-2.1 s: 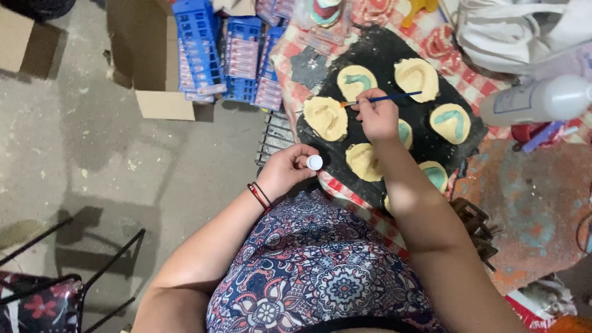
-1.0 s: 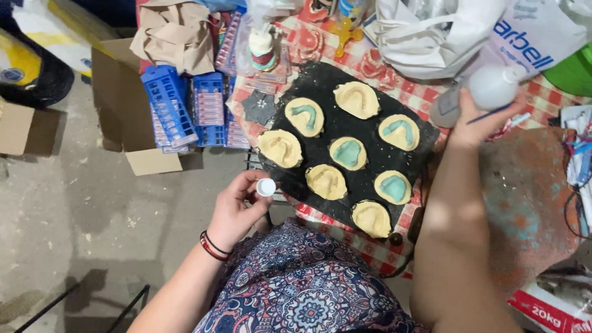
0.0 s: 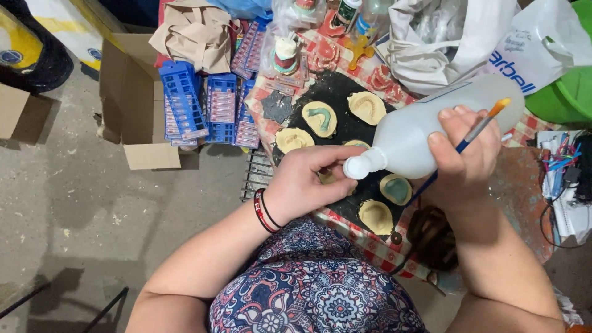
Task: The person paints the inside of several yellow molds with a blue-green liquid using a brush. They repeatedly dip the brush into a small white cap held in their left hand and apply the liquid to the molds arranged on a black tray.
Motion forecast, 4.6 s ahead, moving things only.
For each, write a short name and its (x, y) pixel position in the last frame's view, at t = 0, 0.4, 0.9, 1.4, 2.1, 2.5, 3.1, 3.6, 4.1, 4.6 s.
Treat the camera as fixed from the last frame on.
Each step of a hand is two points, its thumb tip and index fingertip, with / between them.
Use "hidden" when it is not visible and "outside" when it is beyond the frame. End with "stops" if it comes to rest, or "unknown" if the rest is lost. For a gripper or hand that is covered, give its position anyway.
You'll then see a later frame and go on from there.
small white bottle cap: (356, 168) (354, 167) (364, 168) (367, 168) (281, 176) (276, 171) (287, 173) (281, 174) (286, 181) (288, 186)
blue paintbrush with orange bristles: (461, 147) (459, 145) (464, 148) (468, 158) (476, 130) (473, 152) (329, 162) (316, 128) (306, 131) (311, 128)
translucent plastic bottle: (442, 128) (443, 122) (438, 134) (442, 147) (462, 113) (457, 116) stops
left hand: (352, 183)/(365, 154) (352, 181)/(364, 154) (362, 183)/(373, 155) (365, 183)/(374, 153) (287, 186)/(281, 163) (279, 181)/(274, 162) (290, 183)/(289, 163) (282, 183)/(282, 165) (286, 191)/(286, 173) (288, 194)/(289, 177)
right hand: (429, 148)/(436, 141) (426, 146)/(433, 138) (412, 159)/(445, 136) (404, 168)/(459, 138) (451, 105)/(498, 105) (463, 120)/(472, 110) (303, 162)/(299, 166) (296, 131)/(294, 137) (291, 131)/(290, 131) (296, 130)/(296, 129)

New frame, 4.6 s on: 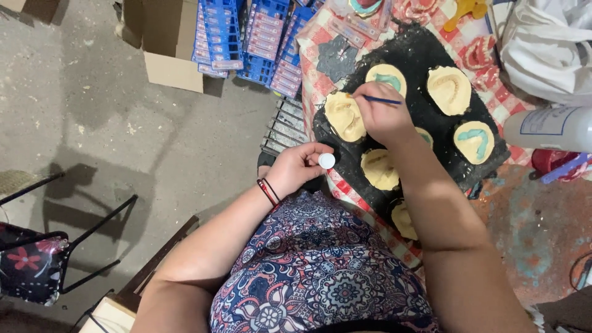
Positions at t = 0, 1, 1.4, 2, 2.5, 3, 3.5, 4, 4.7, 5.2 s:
small white bottle cap: (327, 161) (326, 163) (326, 164) (328, 166) (329, 165) (329, 163) (330, 149) (329, 152) stops
blue paintbrush with orange bristles: (375, 99) (388, 73) (375, 86) (418, 92) (362, 125) (382, 131) (377, 172) (374, 92) (359, 79) (377, 94)
left hand: (324, 170)/(330, 151) (324, 172)/(331, 153) (324, 174)/(331, 155) (324, 175)/(331, 156) (325, 175)/(332, 156) (326, 173)/(334, 154) (330, 161)/(335, 138) (326, 163)/(332, 142) stops
right hand: (356, 97)/(356, 95) (369, 76)/(365, 77) (352, 89)/(347, 91) (398, 89)/(390, 93) (345, 120)/(340, 119) (366, 121)/(360, 122) (353, 159)/(345, 161) (359, 94)/(355, 102) (347, 86)/(349, 89) (362, 95)/(361, 99)

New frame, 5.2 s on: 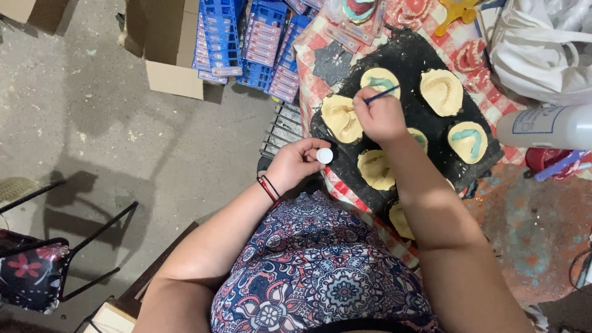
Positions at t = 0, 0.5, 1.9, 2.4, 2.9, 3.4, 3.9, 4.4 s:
blue paintbrush with orange bristles: (372, 98) (367, 112) (389, 143) (377, 114) (382, 112) (381, 119) (362, 116) (369, 103)
right hand: (357, 99)/(357, 103) (352, 107)/(356, 109) (372, 135)/(367, 144) (354, 120)/(355, 127) (361, 109)/(359, 116) (361, 116)/(360, 123) (346, 126)/(352, 128) (356, 111)/(360, 114)

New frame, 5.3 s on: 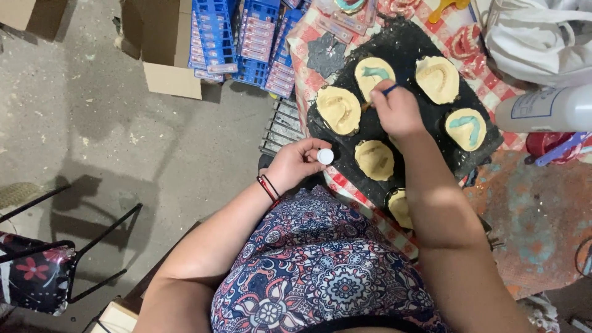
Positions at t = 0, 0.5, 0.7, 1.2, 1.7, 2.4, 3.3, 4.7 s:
blue paintbrush with orange bristles: (384, 93) (391, 89) (400, 87) (391, 93) (385, 98) (386, 96) (385, 109) (377, 104)
right hand: (376, 92)/(374, 94) (394, 108)/(389, 71) (389, 96)/(390, 77) (384, 95)/(380, 100) (376, 97)/(371, 110) (380, 98)/(371, 105) (361, 114)/(361, 121) (365, 105)/(374, 100)

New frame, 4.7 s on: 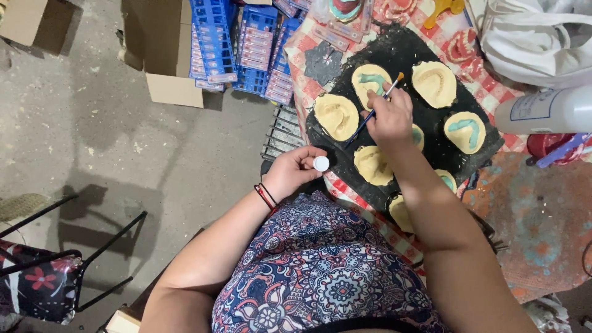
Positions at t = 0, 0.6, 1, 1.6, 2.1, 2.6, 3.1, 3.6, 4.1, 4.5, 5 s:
small white bottle cap: (321, 164) (321, 165) (318, 163) (328, 139) (344, 132) (343, 115) (345, 129) (344, 134) stops
blue paintbrush with orange bristles: (375, 109) (374, 89) (351, 93) (400, 125) (388, 161) (430, 79) (407, 74) (398, 81) (386, 63) (405, 35) (432, 59)
left hand: (319, 174)/(324, 155) (318, 175)/(325, 156) (317, 174)/(321, 153) (328, 153)/(332, 130) (343, 143)/(348, 122) (344, 125)/(345, 103) (345, 139)/(348, 119) (343, 146)/(348, 125) stops
right hand: (363, 111)/(372, 105) (358, 87)/(365, 84) (352, 91)/(349, 89) (386, 116)/(373, 112) (366, 146)/(360, 141) (406, 74)/(400, 81) (392, 72)/(389, 76) (383, 74)/(381, 76) (372, 62)/(372, 64) (388, 40)/(384, 47) (416, 55)/(413, 63)

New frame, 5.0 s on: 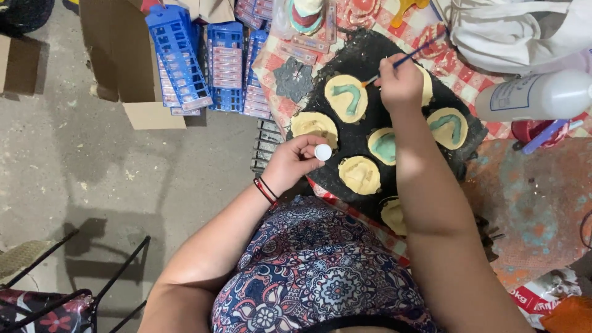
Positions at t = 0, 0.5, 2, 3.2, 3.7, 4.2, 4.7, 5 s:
blue paintbrush with orange bristles: (402, 60) (385, 128) (378, 85) (384, 79) (367, 85) (365, 75) (366, 66) (369, 51)
right hand: (386, 59)/(384, 66) (371, 119)/(367, 122) (364, 95)/(366, 101) (362, 90)/(365, 102) (352, 83)/(362, 89) (350, 75)/(358, 79) (354, 64)/(356, 77) (351, 59)/(352, 72)

